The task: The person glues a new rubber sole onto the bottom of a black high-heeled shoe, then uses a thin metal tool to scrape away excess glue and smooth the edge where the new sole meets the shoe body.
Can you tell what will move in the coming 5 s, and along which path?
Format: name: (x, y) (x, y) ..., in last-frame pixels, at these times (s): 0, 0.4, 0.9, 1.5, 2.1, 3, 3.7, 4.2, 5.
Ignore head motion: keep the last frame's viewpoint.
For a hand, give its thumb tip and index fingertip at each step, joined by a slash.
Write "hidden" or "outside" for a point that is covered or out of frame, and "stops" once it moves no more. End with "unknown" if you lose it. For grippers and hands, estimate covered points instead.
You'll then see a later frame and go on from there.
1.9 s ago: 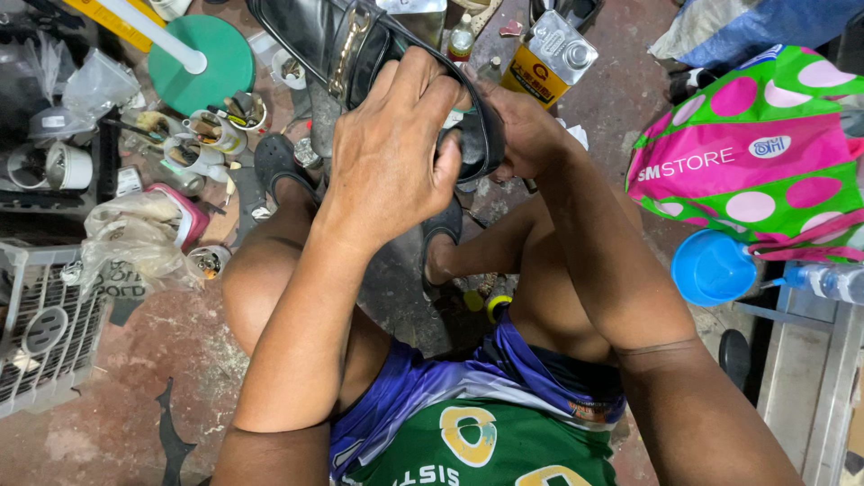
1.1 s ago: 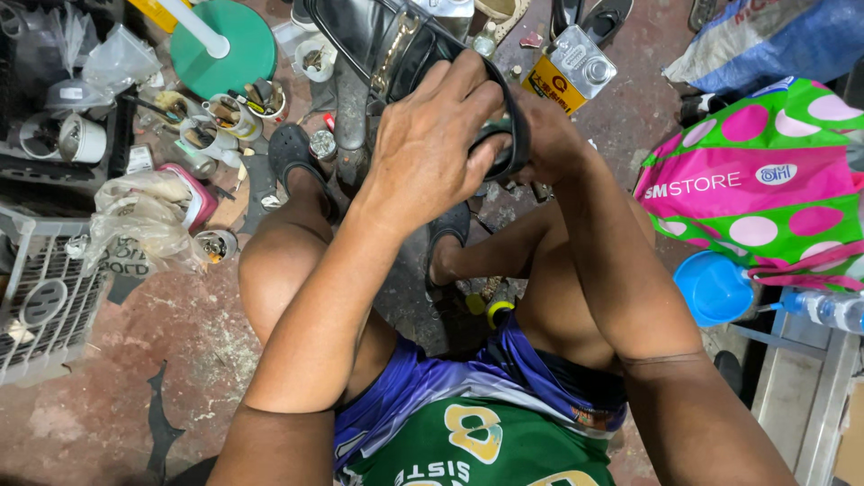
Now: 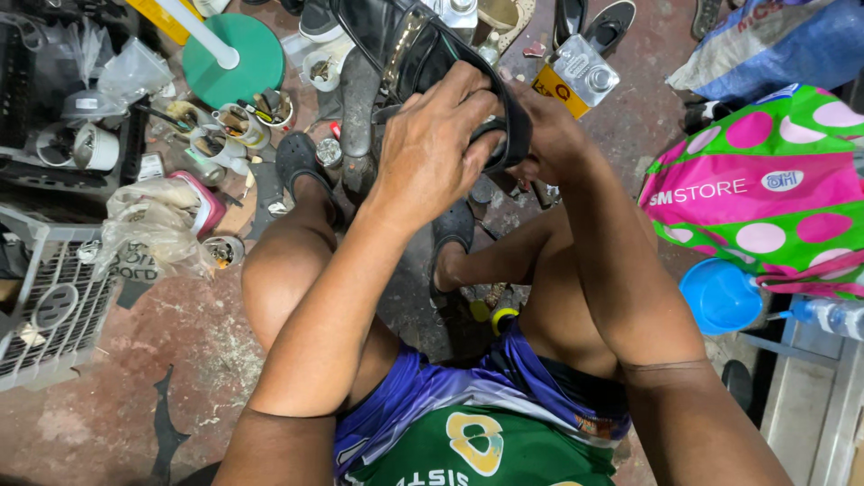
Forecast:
black high-heeled loafer with gold buckle: (427, 57) (420, 63) (424, 63) (415, 67) (415, 58) (405, 74) (410, 82) (413, 94) (414, 76)
left hand: (497, 142)/(492, 112) (490, 130)/(479, 112) (478, 131)/(476, 101) (479, 132)/(475, 107) (487, 133)/(478, 96) (491, 147)/(486, 123) (496, 156)/(487, 143) (503, 162)/(494, 152) (502, 162)/(499, 152)
right hand: (510, 80)/(475, 99) (500, 121)/(481, 102) (498, 69)/(479, 123) (493, 69)/(475, 123) (509, 71)/(481, 96) (501, 90)/(477, 111) (506, 84)/(478, 118) (506, 85)/(484, 116) (520, 82)/(485, 91)

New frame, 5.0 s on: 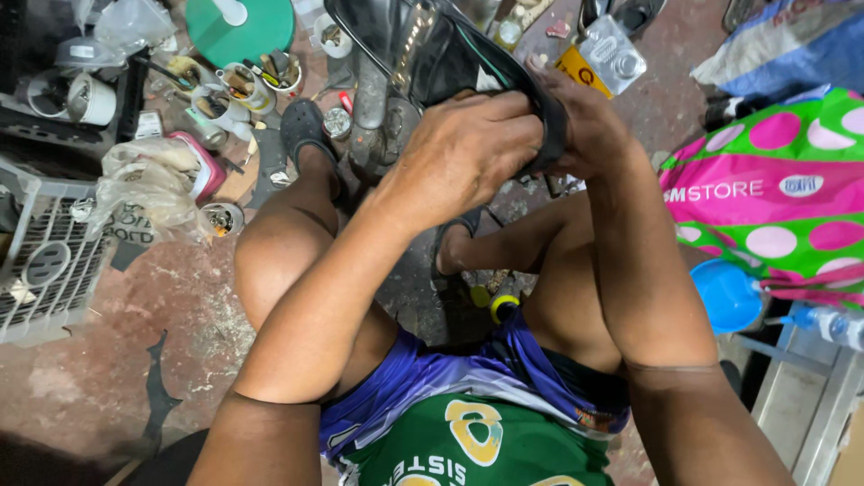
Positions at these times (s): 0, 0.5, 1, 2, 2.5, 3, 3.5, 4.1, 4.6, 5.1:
black high-heeled loafer with gold buckle: (440, 57) (444, 53) (501, 34) (512, 22) (506, 27) (488, 28) (500, 40) (498, 32) (488, 30) (485, 31)
left hand: (527, 156)/(526, 145) (520, 155)/(523, 138) (504, 120)/(502, 63) (496, 90)/(496, 44) (505, 76)/(481, 59) (492, 56)/(476, 55) (492, 87)/(461, 76) (485, 67)/(468, 57) (467, 67)/(451, 51) (473, 42)/(456, 34)
right hand: (546, 76)/(508, 81) (542, 60)/(528, 117) (575, 51)/(523, 43) (585, 49)/(524, 39) (576, 61)/(511, 86) (561, 55)/(499, 110) (567, 60)/(498, 98) (564, 60)/(498, 80) (556, 54)/(497, 99) (541, 56)/(487, 105)

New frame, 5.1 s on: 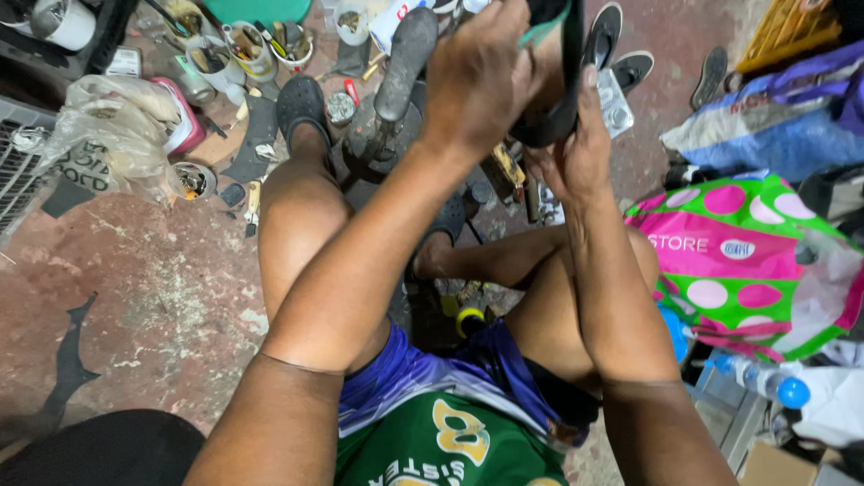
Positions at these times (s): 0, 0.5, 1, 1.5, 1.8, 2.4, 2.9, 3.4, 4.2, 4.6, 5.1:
black high-heeled loafer with gold buckle: (548, 40) (532, 33) (541, 16) (533, 26) (538, 20) (536, 22) (572, 66) (554, 60) (573, 67) (558, 64) (559, 73)
left hand: (533, 48)/(521, 37) (529, 36)/(509, 27) (536, 35)/(519, 32) (526, 70)/(514, 56) (529, 67)/(509, 58) (528, 37)/(531, 14) (561, 92)/(562, 72) (543, 89)/(543, 69) (556, 93)/(553, 78) (540, 86)/(533, 75) (541, 86)/(546, 67)
right hand: (595, 76)/(531, 112) (567, 83)/(521, 104) (566, 82)/(518, 101) (572, 85)/(527, 89) (570, 85)/(530, 86) (557, 92)/(521, 85) (598, 60)/(524, 106) (572, 62)/(516, 67) (587, 65)/(542, 59) (559, 68)/(539, 61) (589, 64)/(552, 76)

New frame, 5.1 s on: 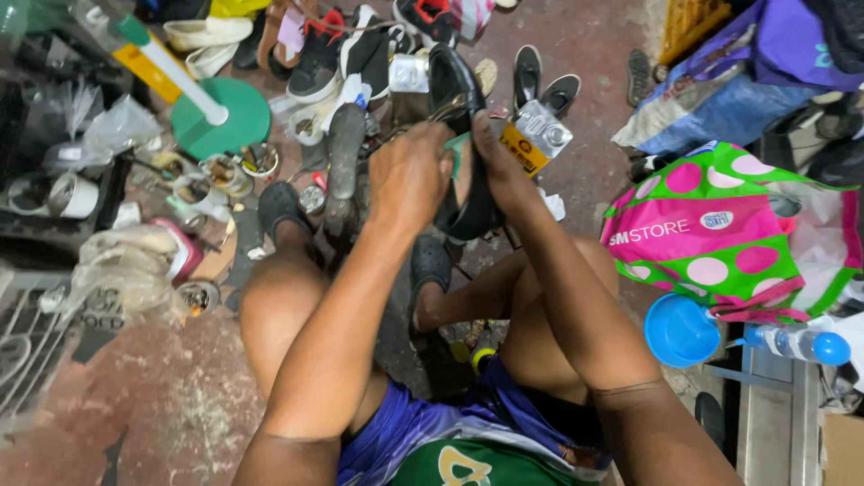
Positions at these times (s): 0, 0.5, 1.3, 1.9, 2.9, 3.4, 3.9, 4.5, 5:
black high-heeled loafer with gold buckle: (463, 138) (459, 146) (463, 138) (466, 126) (481, 162) (487, 162) (481, 167) (477, 170) (490, 161)
left hand: (448, 153)/(446, 139) (449, 171)/(444, 144) (436, 160)/(441, 134) (459, 142)/(454, 131) (483, 174)/(472, 167) (466, 188)/(452, 160) (476, 179)/(452, 155) (451, 182)/(431, 152) (472, 188)/(460, 153)
right hand: (487, 125)/(465, 139) (489, 123)/(462, 133) (490, 113)/(457, 117) (500, 127)/(461, 153) (538, 107)/(469, 102) (557, 107)/(494, 90) (547, 112)/(490, 112) (554, 114)/(496, 106) (569, 112)/(511, 101)

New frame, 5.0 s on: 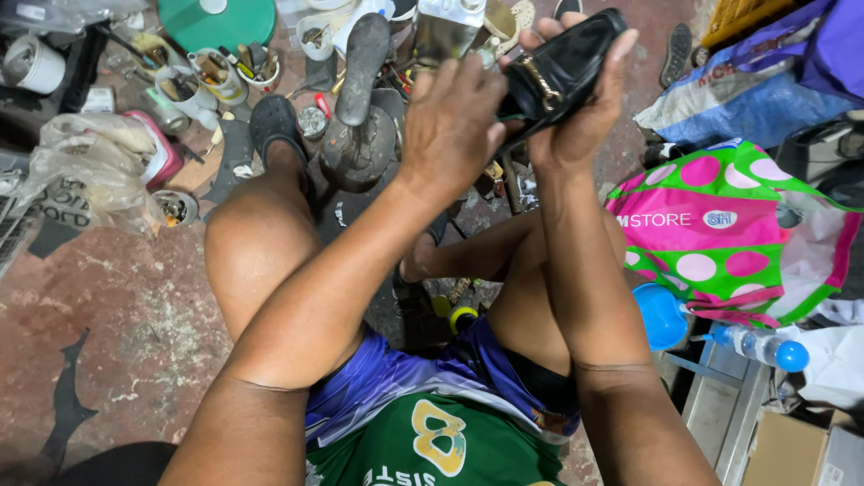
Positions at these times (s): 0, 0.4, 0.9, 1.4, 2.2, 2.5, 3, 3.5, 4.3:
black high-heeled loafer with gold buckle: (532, 94) (510, 91) (462, 49) (446, 29) (456, 30) (482, 38) (481, 49) (489, 63) (497, 48)
left hand: (505, 126)/(500, 80) (480, 103)/(462, 64) (438, 38)/(402, 63) (419, 17)/(365, 3) (386, 17)/(390, 17) (387, 20)/(393, 14) (460, 20)/(487, 40) (485, 20)/(509, 45) (540, 66)/(512, 103)
right hand: (640, 44)/(571, 22) (588, 44)/(553, 19) (497, 89)/(530, 20) (501, 105)/(520, 39) (479, 92)/(502, 19) (498, 106)/(518, 26) (511, 122)/(527, 50) (535, 77)/(505, 58) (530, 89)/(519, 60)

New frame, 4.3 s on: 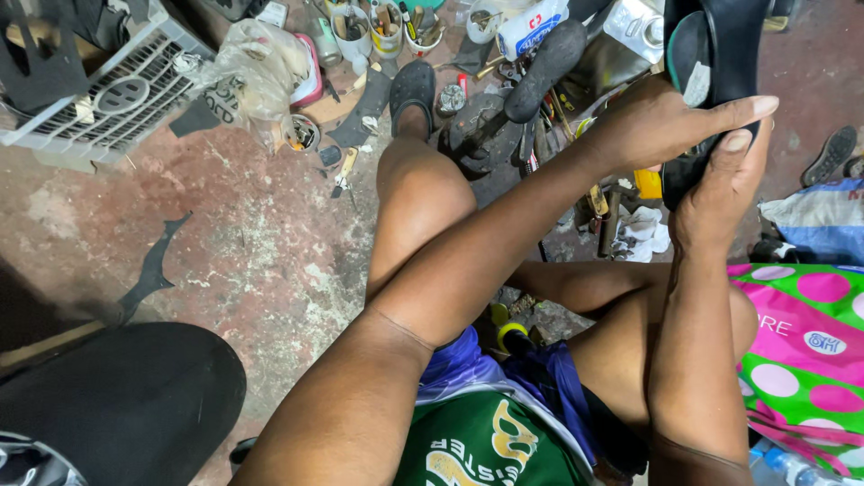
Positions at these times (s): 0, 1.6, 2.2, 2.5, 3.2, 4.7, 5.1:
black high-heeled loafer with gold buckle: (710, 84) (688, 159) (686, 168) (689, 167) (668, 116) (661, 135) (703, 127)
left hand: (747, 116)/(687, 143) (667, 112)/(660, 116) unknown
right hand: (741, 137)/(729, 103) (694, 165)/(697, 126) (725, 148)/(687, 137) (737, 154)/(687, 132) (760, 128)/(691, 136) (753, 122)/(679, 148) (775, 142)/(705, 146)

